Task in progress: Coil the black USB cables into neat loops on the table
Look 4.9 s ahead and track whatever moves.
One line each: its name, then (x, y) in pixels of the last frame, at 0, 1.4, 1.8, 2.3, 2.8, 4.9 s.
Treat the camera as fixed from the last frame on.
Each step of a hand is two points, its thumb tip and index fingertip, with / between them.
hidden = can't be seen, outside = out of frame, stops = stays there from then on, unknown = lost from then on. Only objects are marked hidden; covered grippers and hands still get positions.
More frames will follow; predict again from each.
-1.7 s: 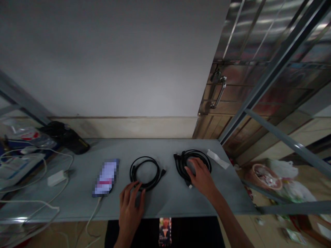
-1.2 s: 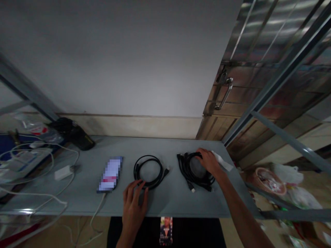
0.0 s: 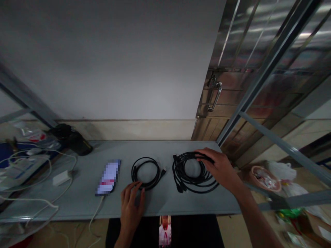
black USB cable: (199, 174) (192, 185) (195, 184) (229, 179) (231, 179) (191, 162)
right hand: (199, 159)/(192, 154) (208, 171)/(201, 167) (216, 175)/(208, 170) (249, 175)/(249, 167) (252, 177)/(257, 167) (203, 149)/(190, 152)

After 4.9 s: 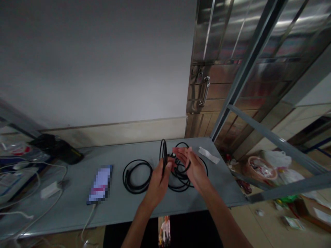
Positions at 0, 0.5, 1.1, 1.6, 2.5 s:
black USB cable: (178, 162) (167, 162) (141, 153) (134, 154) (155, 163)
left hand: (172, 163)/(175, 162) (171, 164)/(175, 166) (139, 154)/(146, 152) (125, 154)/(131, 151) (143, 154)/(148, 151)
right hand: (189, 148)/(178, 152) (176, 161)/(170, 157) (197, 176)/(192, 171) (204, 163)/(201, 162) (220, 167)/(212, 164)

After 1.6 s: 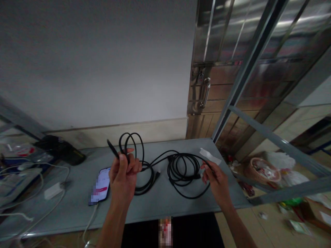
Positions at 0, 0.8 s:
black USB cable: (136, 156) (156, 165)
left hand: (126, 156)/(133, 152) (144, 155)/(149, 153)
right hand: (205, 165)/(202, 164) (221, 169)/(213, 166)

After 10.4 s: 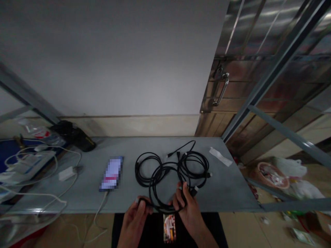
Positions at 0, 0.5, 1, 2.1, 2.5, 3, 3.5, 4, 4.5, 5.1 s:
black USB cable: (168, 187) (148, 170) stops
black USB cable: (194, 164) (194, 164) (194, 164) (192, 168) (193, 171) (193, 171) (199, 162) (229, 156) (191, 188) (187, 188)
left hand: (145, 203)/(146, 206) (131, 172)/(131, 168) unknown
right hand: (185, 184)/(176, 188) (155, 171)/(157, 174) (154, 176)/(166, 164) (195, 172)/(200, 165) (195, 192)/(197, 182) (195, 184)/(195, 185) (212, 159)/(210, 165) (262, 156)/(251, 168) (205, 207)/(202, 208) (203, 188)/(209, 177)

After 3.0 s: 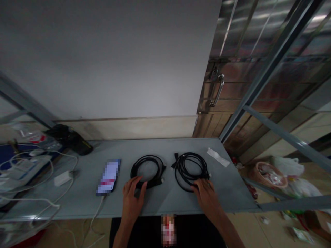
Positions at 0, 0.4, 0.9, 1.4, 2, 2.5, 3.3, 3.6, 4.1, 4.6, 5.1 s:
black USB cable: (191, 172) (196, 164) (224, 157) (188, 191) (183, 191) (183, 188) (192, 188) (184, 179) (188, 184) (188, 181) (194, 183)
left hand: (145, 184)/(142, 178) (144, 184)/(142, 178) (153, 188)/(152, 183) (164, 175)/(181, 173) (169, 176)/(181, 189) (162, 188)/(174, 201) (197, 197)/(199, 191) (194, 202)/(196, 182) (173, 191)/(176, 179) (115, 171)/(124, 164) (129, 169)/(136, 159)
right hand: (193, 186)/(193, 186) (208, 160)/(207, 166) (255, 157)/(245, 169) (201, 209)/(199, 210) (200, 189)/(206, 178) (212, 179)/(207, 177) (200, 184)/(200, 179) (191, 189)/(188, 183) (204, 186)/(199, 181) (285, 189)/(281, 178) (297, 186)/(295, 175)

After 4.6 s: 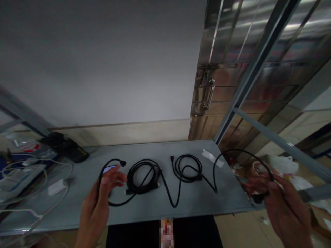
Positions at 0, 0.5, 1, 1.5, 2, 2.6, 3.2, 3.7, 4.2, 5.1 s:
black USB cable: (180, 183) (185, 184) (197, 183) (186, 191) (177, 183) (167, 195) (144, 181) (144, 184) (142, 179) (144, 174)
left hand: (109, 176)/(118, 169) (122, 173)/(130, 163) (160, 175)/(167, 168) (168, 176)/(174, 176) (157, 173)/(163, 177) (151, 188)/(157, 187) (138, 176)/(138, 174) (135, 181)/(133, 171) (151, 195)/(152, 184) (152, 186)/(151, 178)
right hand: (270, 186)/(267, 176) (279, 182)/(277, 172) (254, 200)/(245, 182) (213, 212)/(202, 205) (198, 199)/(198, 185) (180, 188)/(172, 190) (150, 169)/(149, 165) (146, 175)/(147, 166) (147, 171)/(149, 164) (182, 188)/(184, 187)

